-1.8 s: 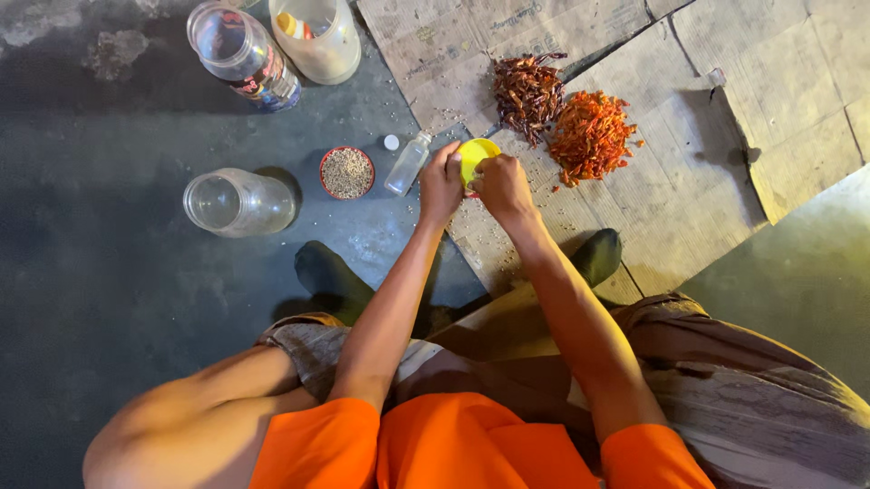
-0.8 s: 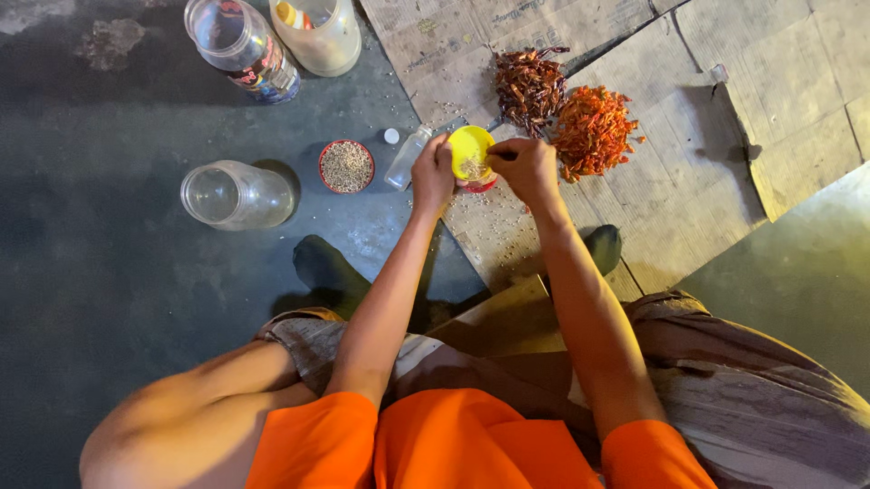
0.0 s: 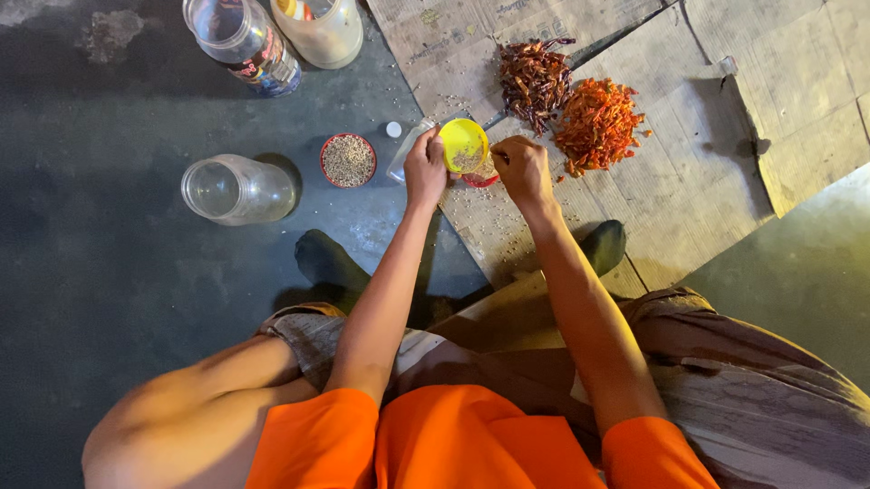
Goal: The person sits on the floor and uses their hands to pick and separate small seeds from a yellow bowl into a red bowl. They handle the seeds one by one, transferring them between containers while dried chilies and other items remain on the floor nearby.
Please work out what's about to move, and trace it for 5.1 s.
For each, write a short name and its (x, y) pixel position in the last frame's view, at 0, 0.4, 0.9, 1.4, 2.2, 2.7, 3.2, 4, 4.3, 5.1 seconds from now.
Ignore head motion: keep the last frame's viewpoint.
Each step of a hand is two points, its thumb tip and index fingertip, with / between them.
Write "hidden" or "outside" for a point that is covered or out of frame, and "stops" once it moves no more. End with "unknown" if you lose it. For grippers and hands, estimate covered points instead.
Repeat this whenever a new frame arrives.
yellow plastic bowl: (462, 144) (464, 145) (467, 144) (479, 148) (512, 130) (509, 133) (505, 136) (504, 143) (503, 146) (513, 141)
left hand: (438, 137)/(442, 130) (438, 136)/(441, 128) (442, 135)/(445, 125) (453, 136)/(456, 126) (498, 166)/(482, 136) (500, 166)/(493, 141) (498, 162)/(492, 135) (498, 163)/(487, 139) stops
right hand: (496, 154)/(494, 145) (499, 152)/(493, 143) (492, 144)/(482, 139) (501, 141)/(498, 121) (531, 138)/(538, 126) (530, 139)/(538, 133) (526, 144)/(536, 139) (520, 156)/(530, 148) (519, 159)/(528, 153) (525, 151)/(537, 148)

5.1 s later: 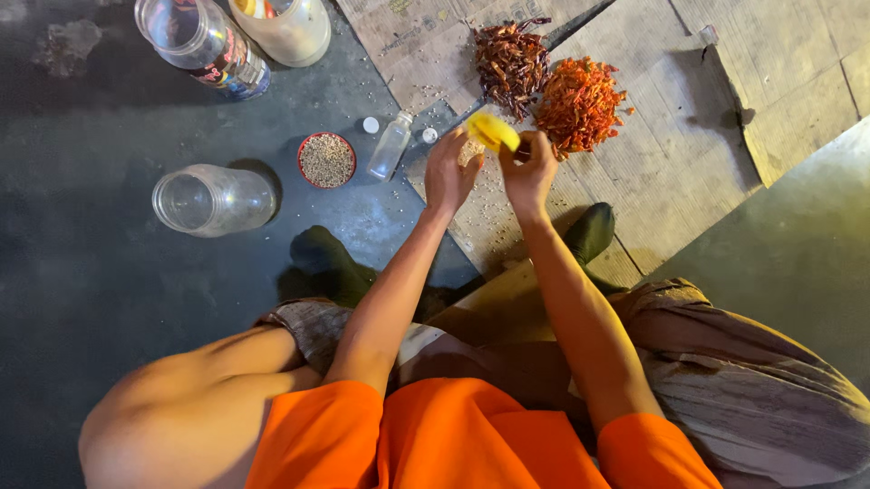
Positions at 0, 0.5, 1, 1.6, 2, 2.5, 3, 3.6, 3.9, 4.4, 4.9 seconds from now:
yellow plastic bowl: (492, 132) (528, 144) (495, 134) (480, 154) (482, 157) (528, 132) (505, 135) (518, 126) (520, 149) (542, 155) (542, 155)
small empty clear bottle: (389, 147) (389, 147) (389, 147) (389, 147) (389, 147) (389, 147) (389, 147) (389, 147) (389, 147) (407, 145) (409, 156)
left hand: (479, 156)/(465, 133) (485, 164)/(465, 130) (481, 158)/(468, 137) (472, 163)/(469, 130) (469, 165)/(468, 131) (484, 160)/(466, 128) (479, 158)/(468, 134) (479, 154)/(460, 128) (442, 146)/(430, 132) (421, 160)/(394, 131) (418, 149)/(388, 135)
right hand: (505, 141)/(517, 137) (528, 157)/(531, 152) (506, 143)/(518, 141) (500, 162)/(505, 152) (502, 160)/(507, 152) (517, 146)/(521, 140) (509, 145)/(517, 143) (510, 141)/(512, 138) (520, 158)/(534, 149) (489, 114)/(490, 98) (454, 112)/(449, 101)

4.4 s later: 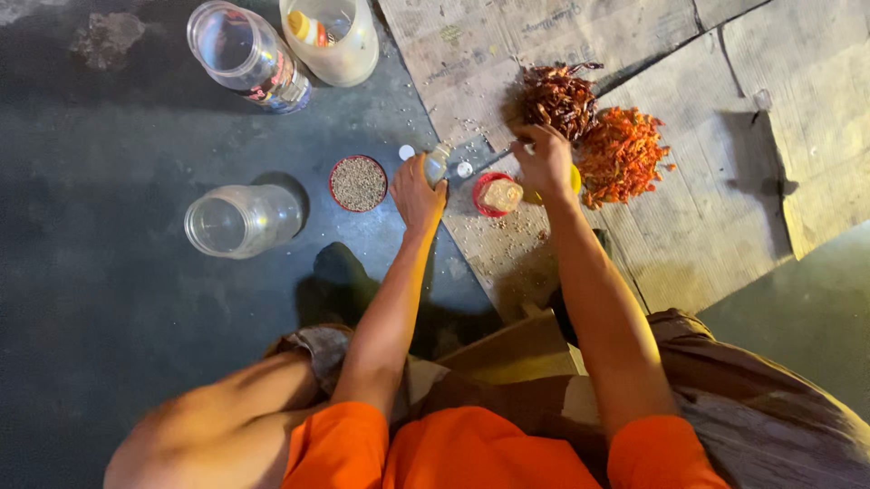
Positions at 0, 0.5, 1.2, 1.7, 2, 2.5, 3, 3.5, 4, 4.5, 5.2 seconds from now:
small empty clear bottle: (432, 167) (433, 177) (429, 174) (433, 176) (426, 182) (430, 179) (421, 191) stops
left hand: (444, 183)/(421, 152) (444, 172)/(416, 155) (437, 172)/(419, 156) (452, 180)/(425, 160) (438, 178)/(419, 158) (428, 169)/(420, 158) (424, 159)/(421, 152) (422, 158)/(422, 157) (418, 153)/(417, 147) (420, 152)/(420, 142) (409, 143)/(409, 141)
right hand: (516, 145)/(519, 130) (479, 139)/(475, 128) (469, 129)/(466, 129) (466, 123)/(466, 127) (460, 136)/(460, 136) (458, 138)/(458, 139) (457, 148)/(456, 148) (451, 145)/(451, 145) (446, 150)/(439, 155) (443, 153)/(445, 153) (432, 147)/(435, 148)

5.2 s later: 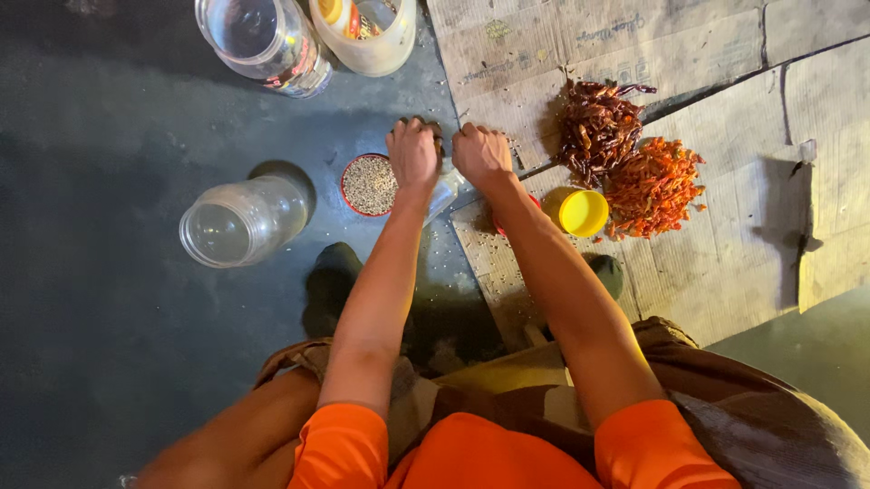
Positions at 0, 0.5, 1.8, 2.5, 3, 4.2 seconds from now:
left hand: (435, 138)/(435, 135) (440, 145)/(443, 142) (550, 219)/(553, 213) (547, 215)/(552, 206) (502, 236)/(503, 226) (524, 285)/(523, 253)
right hand: (458, 145)/(461, 146) (461, 146)/(467, 141) (564, 217)/(563, 214) (561, 220)/(561, 210) (552, 243)/(554, 224) (538, 249)/(536, 234)

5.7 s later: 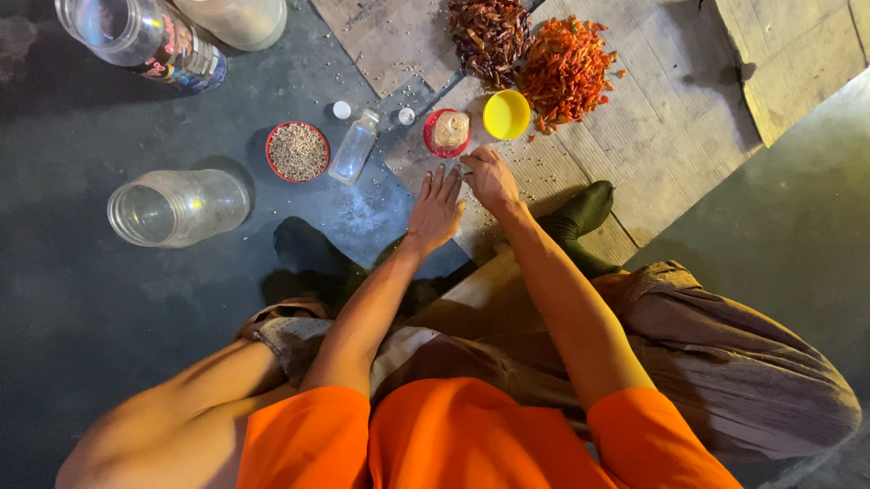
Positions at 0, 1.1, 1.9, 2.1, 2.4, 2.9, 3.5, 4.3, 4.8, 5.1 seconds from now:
left hand: (462, 204)/(456, 179) (452, 202)/(450, 178) (438, 166)/(412, 133) (456, 148)/(433, 102) (455, 144)/(445, 119) stops
right hand: (467, 180)/(461, 159) (468, 172)/(463, 169) (477, 157)/(478, 154) (479, 133)/(485, 124) (465, 133)/(464, 125) (463, 130)/(464, 126) (463, 134)/(456, 128) (479, 128)/(485, 121) (479, 183)/(480, 162) (479, 175)/(475, 168)

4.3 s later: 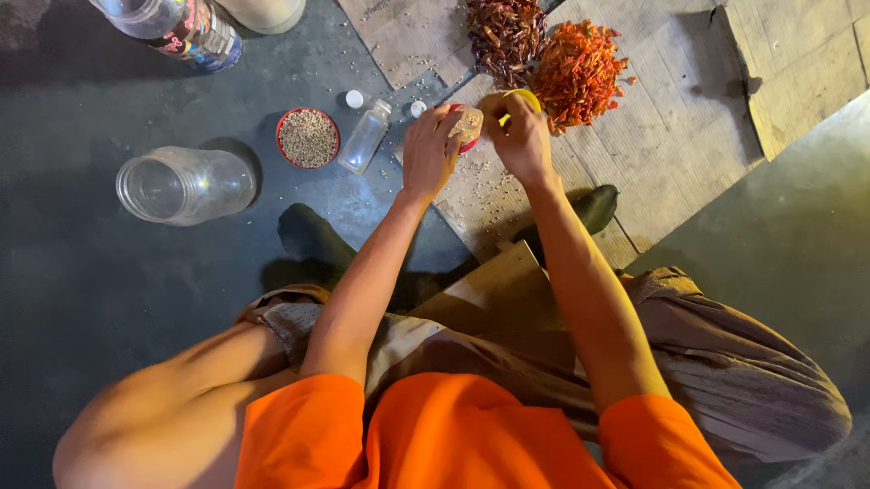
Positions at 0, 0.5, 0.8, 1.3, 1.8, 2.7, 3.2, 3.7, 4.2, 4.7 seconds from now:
right hand: (491, 121)/(498, 115) (486, 178)/(487, 158) (485, 170)/(482, 163) (489, 170)/(492, 168) (488, 166)/(492, 162) (479, 118)/(478, 112) (481, 117)/(476, 113) (484, 166)/(484, 147) (468, 168)/(469, 145) (480, 153)/(478, 145)

